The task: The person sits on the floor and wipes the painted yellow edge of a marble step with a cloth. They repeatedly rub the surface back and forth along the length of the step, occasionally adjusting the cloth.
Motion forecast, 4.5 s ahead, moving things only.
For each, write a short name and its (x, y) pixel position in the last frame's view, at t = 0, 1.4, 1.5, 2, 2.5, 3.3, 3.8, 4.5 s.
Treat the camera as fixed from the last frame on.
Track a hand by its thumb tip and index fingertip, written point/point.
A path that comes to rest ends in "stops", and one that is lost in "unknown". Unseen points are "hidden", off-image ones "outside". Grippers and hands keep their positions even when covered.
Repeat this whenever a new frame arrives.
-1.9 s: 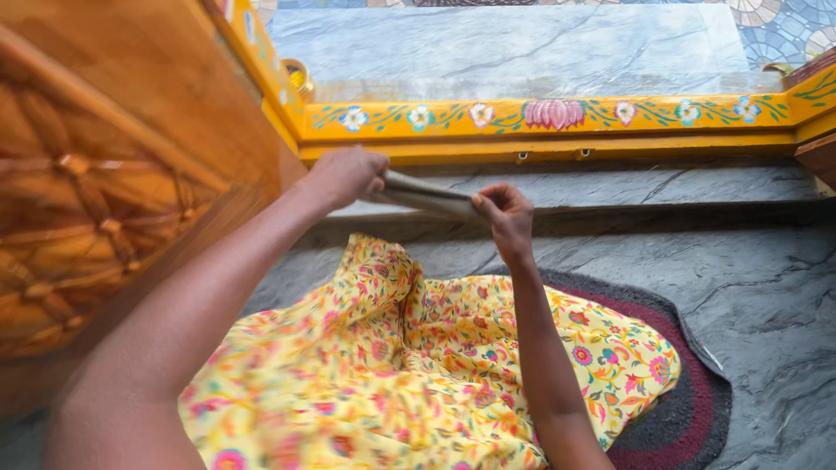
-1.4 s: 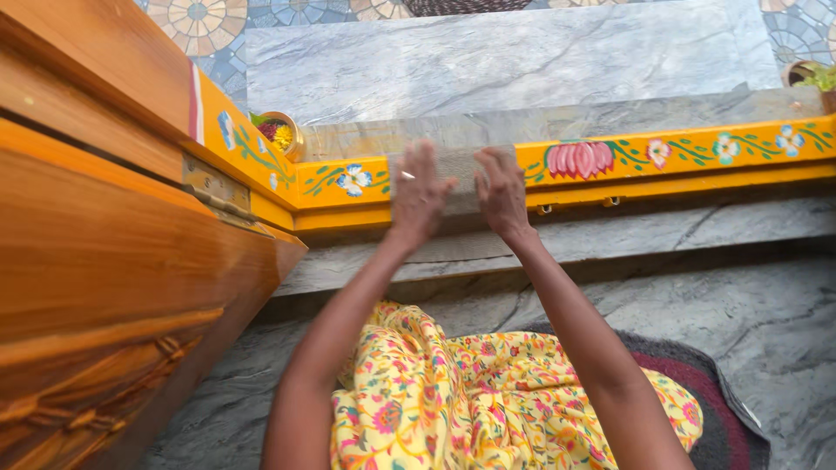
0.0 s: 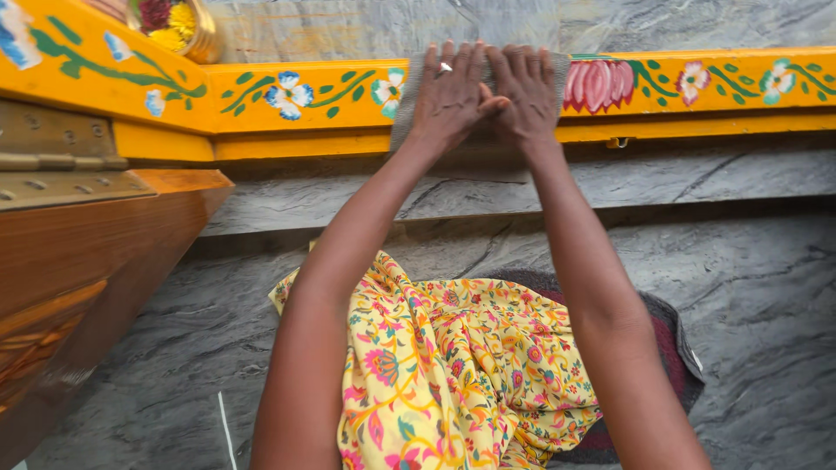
grey cleaning cloth: (479, 111) (359, 106) (392, 101) (510, 110) (417, 107) (532, 119) (538, 133) (551, 124)
left hand: (510, 101)/(476, 42) (374, 79)/(331, 37) (409, 82)/(366, 37) (509, 123)/(494, 38) (410, 107)/(391, 38) (497, 165)/(512, 90) (463, 211)/(446, 150) (553, 122)/(525, 75)
right hand: (478, 83)/(493, 44) (351, 76)/(368, 41) (384, 74)/(402, 38) (538, 93)/(559, 48) (402, 78)/(416, 36) (523, 115)/(551, 67) (533, 100)/(565, 51) (542, 100)/(563, 76)

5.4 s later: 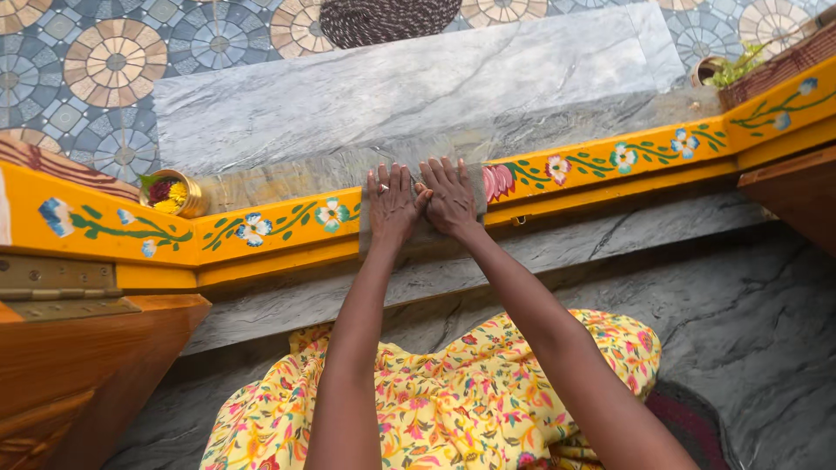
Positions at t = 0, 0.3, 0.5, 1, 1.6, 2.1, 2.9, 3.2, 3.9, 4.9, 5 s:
grey cleaning cloth: (421, 209) (477, 191) (532, 186) (625, 175) (621, 170) (536, 191) (302, 218) (313, 222) (418, 199) (281, 222) (282, 224)
left hand: (432, 193)/(403, 167) (488, 190)/(456, 151) (545, 201)/(516, 151) (631, 199)/(616, 144) (624, 197)/(601, 151) (552, 183)/(518, 169) (283, 181)/(273, 193) (292, 188)/(280, 195) (426, 217)/(398, 177) (321, 224)/(278, 186) (303, 228)/(264, 194)
right hand: (419, 190)/(424, 164) (479, 173)/(482, 143) (535, 165)/(540, 138) (626, 157)/(630, 137) (623, 148)/(624, 149) (540, 165)/(543, 166) (289, 191)/(302, 190) (297, 195)/(313, 192) (415, 192)/(418, 160) (300, 241)/(283, 201) (291, 242)/(277, 199)

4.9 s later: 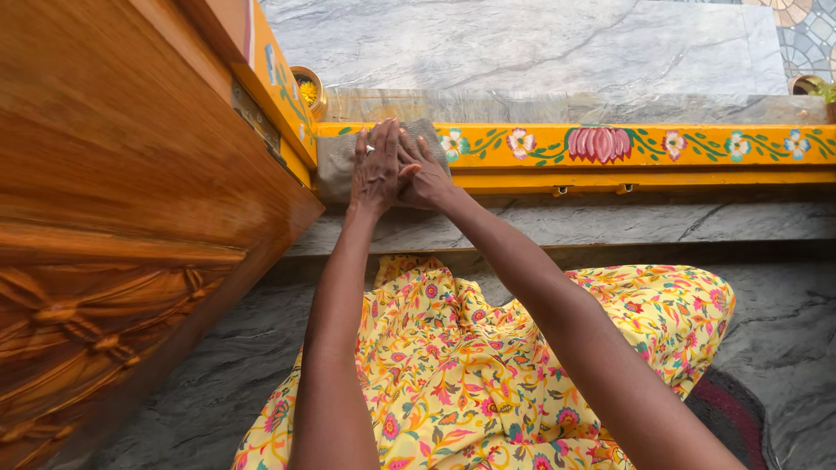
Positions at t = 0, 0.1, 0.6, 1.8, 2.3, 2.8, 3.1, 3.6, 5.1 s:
grey cleaning cloth: (379, 162) (379, 164) (393, 167) (505, 174) (470, 168) (461, 169) (455, 166) (382, 170) (506, 169)
left hand: (421, 169)/(387, 123) (403, 170)/(371, 129) (403, 136)/(384, 124) (531, 196)/(511, 149) (485, 156)/(459, 123) (488, 148)/(471, 122) (480, 147)/(465, 120) (394, 131)/(384, 125) (506, 186)/(487, 143)
right hand: (390, 185)/(382, 143) (381, 184)/(377, 138) (387, 144)/(390, 118) (510, 176)/(524, 137) (471, 172)/(468, 137) (457, 171)/(463, 128) (457, 167)/(458, 131) (386, 149)/(385, 139) (501, 160)/(514, 131)

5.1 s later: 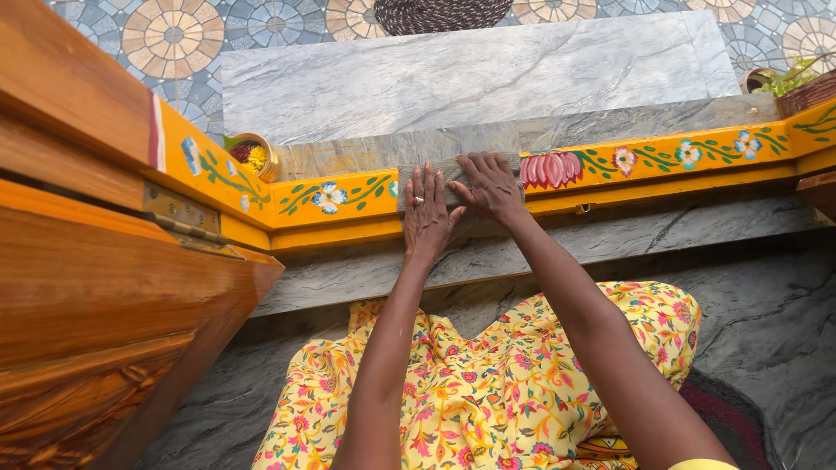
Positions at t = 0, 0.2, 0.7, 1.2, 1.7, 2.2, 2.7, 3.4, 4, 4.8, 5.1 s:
grey cleaning cloth: (460, 193) (484, 192) (485, 195) (467, 189) (472, 192) (561, 185) (639, 178) (689, 181) (675, 181) (466, 198) (382, 208)
left hand: (463, 209)/(438, 170) (485, 220)/(466, 177) (491, 220)/(466, 172) (467, 206)/(436, 164) (471, 210)/(443, 168) (541, 221)/(535, 179) (601, 235)/(617, 194) (649, 209)/(675, 176) (650, 220)/(655, 181) (429, 206)/(419, 181) (363, 221)/(344, 200)
right hand: (453, 186)/(462, 156) (476, 181)/(484, 151) (469, 173)/(476, 152) (443, 159)/(453, 167) (453, 164)/(460, 167) (547, 157)/(554, 155) (631, 160)/(639, 148) (686, 154)/(688, 150) (661, 150)/(664, 159) (437, 167)/(447, 166) (352, 193)/(358, 172)

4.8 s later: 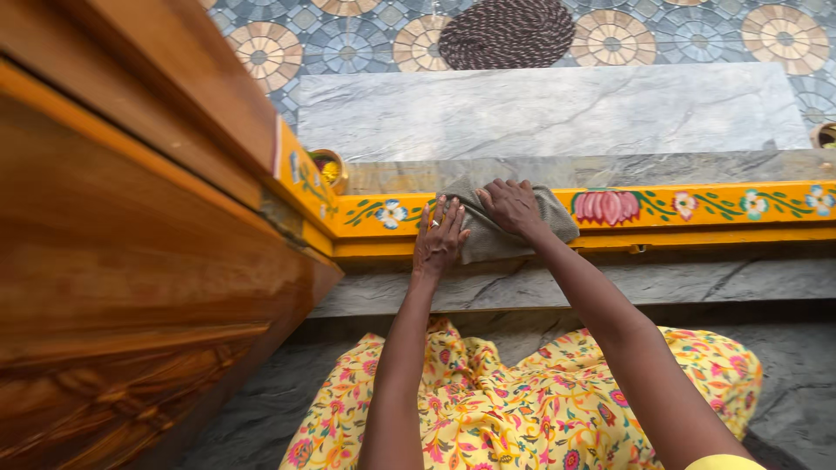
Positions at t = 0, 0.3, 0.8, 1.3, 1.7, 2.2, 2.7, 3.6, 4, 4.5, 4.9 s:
grey cleaning cloth: (503, 225) (423, 228) (402, 225) (422, 220) (481, 215) (439, 223) (327, 207) (320, 219) (324, 197) (335, 236) (309, 224)
left hand: (468, 229)/(459, 206) (404, 239)/(389, 218) (397, 272)/(384, 241) (423, 281)/(418, 249) (461, 286)/(470, 254) (421, 276)/(418, 250) (373, 248)/(337, 233) (393, 264)/(363, 242) (405, 260)/(361, 236) (388, 269)/(366, 252) (394, 270)/(366, 250)
right hand: (477, 194)/(487, 194) (396, 212)/(403, 193) (355, 212)/(368, 206) (392, 228)/(399, 191) (478, 235)/(481, 186) (431, 240)/(436, 198) (339, 190)/(328, 209) (319, 167)/(302, 160) (315, 148)/(305, 150) (341, 246)/(336, 208) (297, 218)/(298, 210)

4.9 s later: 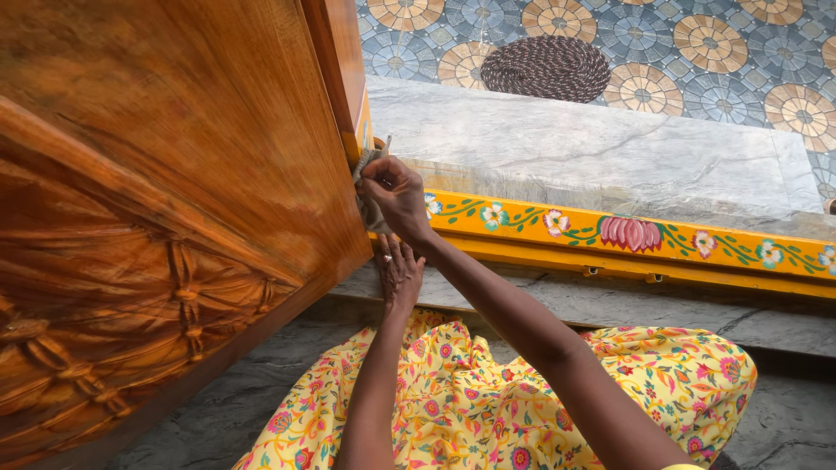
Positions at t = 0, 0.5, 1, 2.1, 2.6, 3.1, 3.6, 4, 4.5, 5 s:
grey cleaning cloth: (371, 189) (372, 214) (385, 224) (488, 238) (489, 239) (525, 238) (562, 143) (497, 229) (489, 227) (489, 227)
left hand: (423, 259)/(401, 235) (416, 259)/(404, 246) (420, 258)/(404, 236) (463, 211)/(456, 216) (481, 200)/(470, 207) (478, 201)/(469, 200) (454, 162)/(456, 157) (505, 223)/(504, 200) outside (553, 323)/(605, 201)
right hand: (362, 182)/(364, 175) (364, 209)/(363, 205) (380, 247)/(383, 232) (472, 230)/(493, 203) (471, 235)/(474, 212) (520, 208)/(514, 199) (565, 163)/(552, 163) (500, 245)/(495, 237) (495, 241)/(501, 224) (493, 239)/(502, 223)

